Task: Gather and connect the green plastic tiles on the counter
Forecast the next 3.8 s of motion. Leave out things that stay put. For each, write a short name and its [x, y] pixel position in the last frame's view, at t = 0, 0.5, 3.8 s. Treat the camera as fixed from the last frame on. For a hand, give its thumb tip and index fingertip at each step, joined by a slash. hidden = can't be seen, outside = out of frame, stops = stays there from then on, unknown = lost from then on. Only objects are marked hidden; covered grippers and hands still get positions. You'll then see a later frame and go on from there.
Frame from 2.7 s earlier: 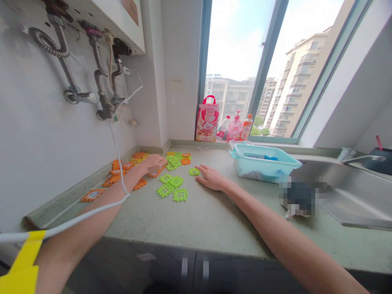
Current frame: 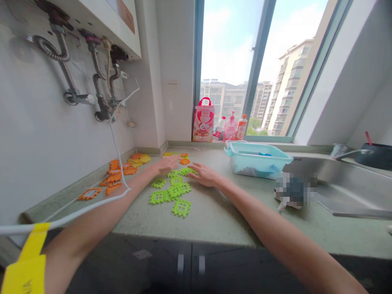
left hand: [177, 166]/[182, 162] [159, 164]/[161, 162] [181, 181]/[178, 178]
right hand: [187, 175]/[186, 168] [190, 175]/[188, 167] [241, 215]/[248, 170]

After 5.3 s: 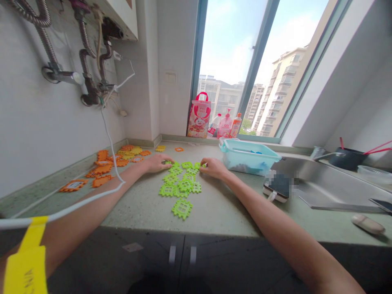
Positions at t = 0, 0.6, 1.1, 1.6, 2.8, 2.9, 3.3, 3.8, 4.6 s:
small green tile: [199, 166] [203, 163] [196, 170] [200, 166] [188, 162] [188, 160] [184, 159] [182, 163] [245, 128]
green plastic tile: [187, 166] [187, 166] [187, 166] [185, 166] [174, 165] [175, 165] [180, 167] [181, 166] [245, 130]
left hand: [172, 166]/[173, 164] [171, 168]/[179, 165] [173, 167]/[175, 164] [181, 172]/[184, 167] [172, 168]/[173, 164] [174, 169]/[175, 164] [177, 171]/[175, 157] [172, 170]/[172, 158] [168, 160]/[167, 160]
right hand: [201, 169]/[201, 166] [204, 166]/[204, 163] [198, 174]/[197, 170] [203, 172]/[202, 167] [188, 167]/[190, 162] [188, 164]/[190, 159] [184, 163]/[186, 159] [181, 171]/[184, 163] [241, 134]/[250, 128]

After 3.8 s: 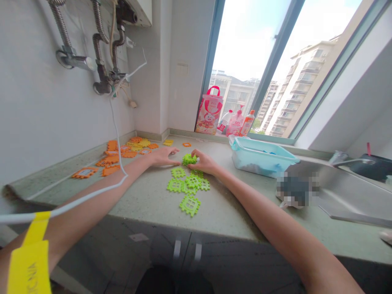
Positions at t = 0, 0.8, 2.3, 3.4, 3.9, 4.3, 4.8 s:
large green square tile: [176, 186] [176, 186] [176, 186] [176, 186] [176, 186] [176, 186] [188, 172]
small green tile: [190, 158] [261, 125] hidden hidden hidden hidden hidden
small green tile: [178, 172] [178, 172] [185, 162] [182, 160] stops
green square tile: [203, 185] [203, 185] [203, 185] [198, 169] [198, 170] [198, 165] [193, 171]
green plastic tile: [189, 161] [261, 128] hidden hidden hidden hidden hidden
left hand: [180, 165]/[179, 152] [176, 155]/[175, 154] [188, 167]/[176, 167] [184, 163]/[175, 163] [184, 166]/[180, 154] [184, 164]/[181, 156] [181, 162]/[180, 156]
right hand: [188, 166]/[192, 158] [257, 131]/[266, 125] [209, 166]/[207, 164] [196, 175]/[195, 169] [199, 176]/[196, 170] [199, 170]/[197, 164] [191, 181]/[191, 171]

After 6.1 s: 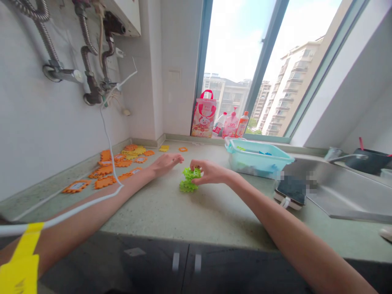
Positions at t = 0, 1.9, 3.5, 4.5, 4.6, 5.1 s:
bunch of orange tiles: [105, 171] [105, 171] [122, 169] [122, 172] [123, 172] [122, 175]
right hand: [194, 182]/[192, 173] [208, 154]/[206, 152] [199, 173]/[194, 173] stops

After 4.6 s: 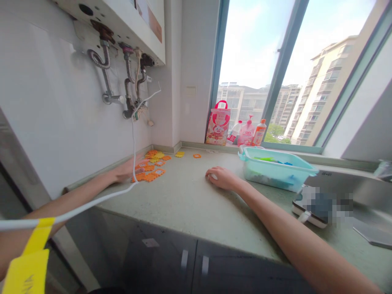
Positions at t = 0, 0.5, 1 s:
bunch of orange tiles: [146, 171] [145, 174] [176, 184]
left hand: [144, 170]/[147, 161] [147, 175]/[145, 164] [182, 186]/[183, 175]

